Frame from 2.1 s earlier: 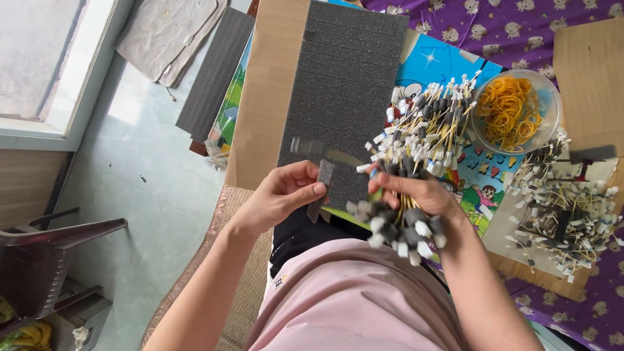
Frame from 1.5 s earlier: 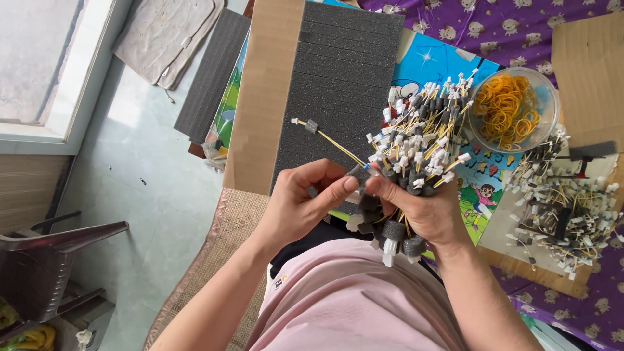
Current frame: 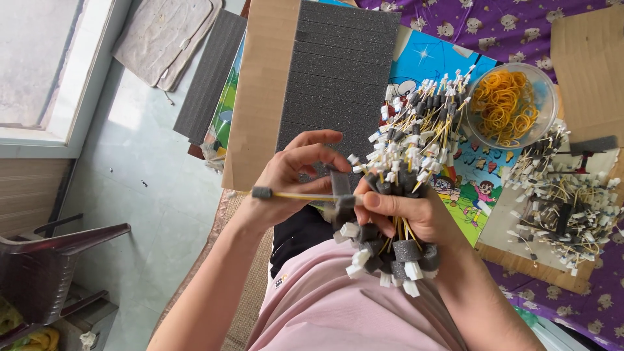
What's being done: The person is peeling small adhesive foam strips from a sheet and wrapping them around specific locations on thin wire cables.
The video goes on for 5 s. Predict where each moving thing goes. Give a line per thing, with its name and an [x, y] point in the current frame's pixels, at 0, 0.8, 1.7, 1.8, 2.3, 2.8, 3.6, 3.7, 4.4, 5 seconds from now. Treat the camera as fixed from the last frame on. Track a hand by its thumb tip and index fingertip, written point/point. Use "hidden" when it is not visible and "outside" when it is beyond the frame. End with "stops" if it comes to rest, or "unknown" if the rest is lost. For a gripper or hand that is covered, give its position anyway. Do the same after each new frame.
bundle of foam-wrapped yellow wires: [392, 219] [399, 205] [401, 207] [400, 207] [396, 210] [387, 198] [378, 216] [374, 218] [370, 211] [372, 212]
gray foam strip: [342, 197] [355, 169] [349, 170] [349, 175] [344, 182] hidden hidden hidden hidden hidden
yellow wire with white connectors: [304, 197] [329, 145] [311, 170] [309, 174] [306, 191] [308, 162] [343, 192] [344, 195] hidden hidden
left hand: [341, 187]/[339, 172] [352, 191]/[353, 177] [346, 201]/[355, 153] [348, 201]/[357, 156] [344, 198]/[348, 169] [330, 192]/[331, 200] [353, 180]/[345, 166] [352, 173]/[356, 173] [332, 151]/[345, 156] [356, 167]/[360, 163]
right hand: [371, 192]/[361, 192] [377, 162]/[373, 167] [371, 183]/[367, 173] [371, 181]/[368, 172] [367, 177]/[362, 179] [364, 171]/[358, 157] [352, 187]/[347, 182] [348, 192]/[341, 181] [352, 188]/[349, 178] [366, 184]/[359, 170]

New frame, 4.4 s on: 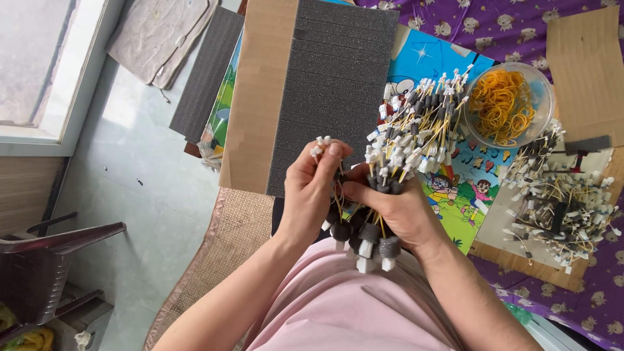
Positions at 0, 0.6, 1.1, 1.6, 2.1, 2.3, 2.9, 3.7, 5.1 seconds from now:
bundle of foam-wrapped yellow wires: [371, 210] [372, 211] [380, 211] [376, 213] [370, 204] [369, 204] [352, 204] [357, 196] [325, 166]
left hand: [332, 148]/[346, 154] [357, 164]/[361, 161] [377, 190]/[359, 172] [357, 178]/[347, 171] [359, 157]/[362, 150] [359, 154]/[366, 153] [369, 167]/[367, 154] [372, 170]/[362, 171] [324, 123]/[327, 124]
right hand: [352, 186]/[349, 176] [366, 182]/[359, 168] [387, 171]/[359, 170] [370, 195]/[355, 173] [356, 183]/[349, 171] [357, 179]/[346, 165] [341, 201]/[339, 185] [393, 160]/[393, 156] [372, 199]/[372, 187]

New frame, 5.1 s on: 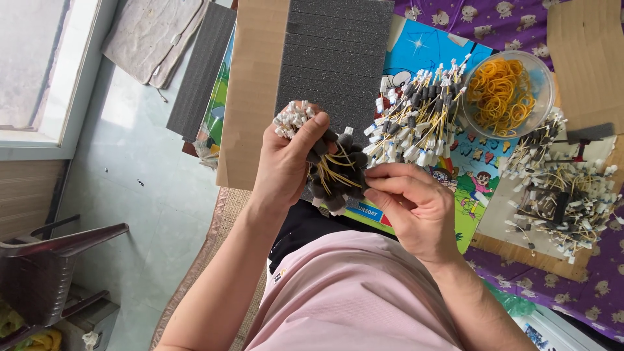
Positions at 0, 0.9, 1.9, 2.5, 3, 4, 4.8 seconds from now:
bundle of foam-wrapped yellow wires: [322, 161] [363, 185] [454, 185] [479, 189] [460, 231] [474, 246] [442, 233]
left hand: [320, 118]/[323, 119] [391, 144]/[386, 134] [431, 71]/[425, 83] [432, 161]/[427, 158] [454, 263]/[445, 256] [439, 236]/[443, 231] [434, 255]/[430, 253]
right hand: [370, 194]/[370, 182] [346, 201]/[344, 194] [454, 185]/[434, 186] [482, 190]/[467, 196] [420, 222]/[421, 223] [462, 239]/[445, 246] [427, 229]/[418, 231]

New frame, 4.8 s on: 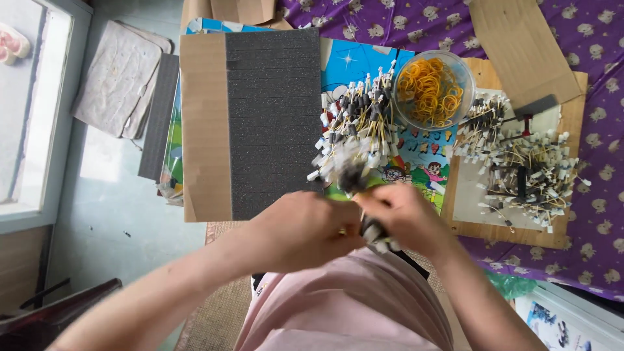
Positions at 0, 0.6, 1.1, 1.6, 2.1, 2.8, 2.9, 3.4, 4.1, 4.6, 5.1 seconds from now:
bundle of foam-wrapped yellow wires: [363, 205] [337, 229] [381, 157] [387, 140] [424, 163] [401, 147] stops
yellow rubber band: hidden hidden [384, 158] [391, 142] [395, 143] [401, 145] stops
yellow wire with white connectors: hidden hidden hidden hidden hidden [307, 128] [311, 114] [300, 96] [302, 100] [266, 120] [239, 164]
gray foam strip: hidden hidden hidden hidden hidden hidden hidden [253, 136] [253, 136] [253, 136] [245, 146]
left hand: [358, 227]/[355, 226] [420, 189]/[430, 163] [347, 122]/[325, 86] [352, 101]/[335, 81] [316, 149]/[313, 144] [280, 162]/[269, 148] [255, 169]/[237, 153] [253, 139]/[240, 137] [233, 146]/[236, 147] [239, 140]/[233, 140] [245, 142]/[242, 140]
right hand: [367, 208]/[362, 212] [349, 220]/[349, 204] [387, 164]/[373, 162] [396, 148]/[382, 147] [422, 168]/[430, 176] [318, 162]/[314, 170] [315, 148]/[307, 152] [300, 126]/[291, 134] [301, 128]/[293, 136] [275, 149]/[269, 157] [260, 183]/[263, 180]

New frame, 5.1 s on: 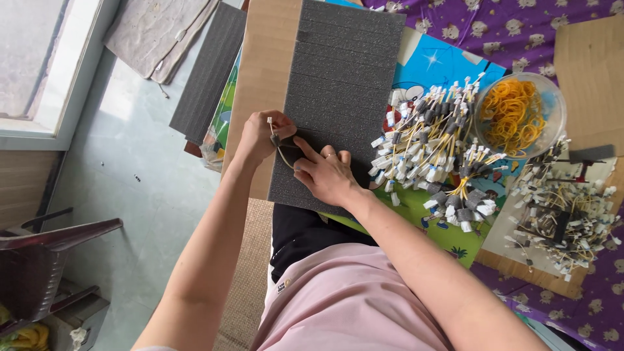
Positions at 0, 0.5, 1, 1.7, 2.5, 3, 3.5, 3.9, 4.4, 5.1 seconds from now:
yellow wire with white connectors: [280, 151] [272, 166] [347, 91] [412, 88] [365, 120] [363, 123] [340, 182] [359, 188] [367, 139] [349, 184]
gray foam strip: [296, 137] [277, 107] [302, 148] [342, 167] [392, 160] [392, 160] [383, 183] [392, 171] [408, 157] [394, 177]
left hand: [290, 130]/[286, 126] [263, 101]/[259, 99] [324, 154]/[318, 112] [335, 146]/[343, 155] [380, 161]/[377, 167] [381, 161]/[375, 166] [360, 174]/[373, 165] [377, 163]/[402, 128] [385, 190]/[401, 166] [386, 192]/[394, 158]
right hand: [298, 175]/[300, 173] [293, 173]/[299, 169] [355, 137]/[338, 145] [398, 148]/[376, 140] [398, 171]/[391, 146] [394, 172]/[387, 147] [415, 187]/[408, 183] [404, 183]/[404, 186] [428, 164]/[428, 165] [411, 170]/[401, 178]

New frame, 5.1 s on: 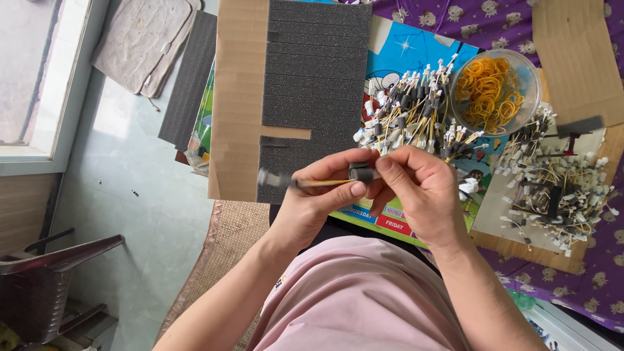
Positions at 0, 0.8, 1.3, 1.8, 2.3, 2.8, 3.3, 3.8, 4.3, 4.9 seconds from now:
yellow wire with white connectors: [325, 182] [321, 183] [342, 176] [343, 177] [357, 148] [371, 134] [411, 155] [396, 145] [347, 179] [304, 191]
gray foam strip: [362, 173] hidden hidden hidden hidden hidden hidden hidden [330, 213] [277, 218]
gray foam strip: [286, 142] [286, 142] [286, 142] [274, 150] [201, 124] [158, 142] [126, 162] [140, 179] [108, 201] [51, 129]
yellow wire with white connectors: hidden hidden hidden hidden hidden [341, 122] [373, 151] [368, 147] [297, 162] [241, 142]
left hand: [360, 188]/[368, 152] [354, 217]/[351, 206] [293, 154]/[296, 134] [293, 155]/[278, 145] [205, 120]/[202, 107] [216, 130]/[223, 123] [200, 139]/[210, 130] [212, 146]/[223, 136] [278, 184]/[285, 184] [249, 170]/[254, 174]
right hand: [384, 163]/[377, 171] [333, 200]/[323, 178] [332, 172]/[327, 164] [333, 174]/[329, 166] [348, 155]/[349, 138] [353, 135]/[352, 126] [370, 158]/[365, 142] [361, 154]/[357, 145] [322, 167]/[313, 155] [275, 175]/[283, 166]

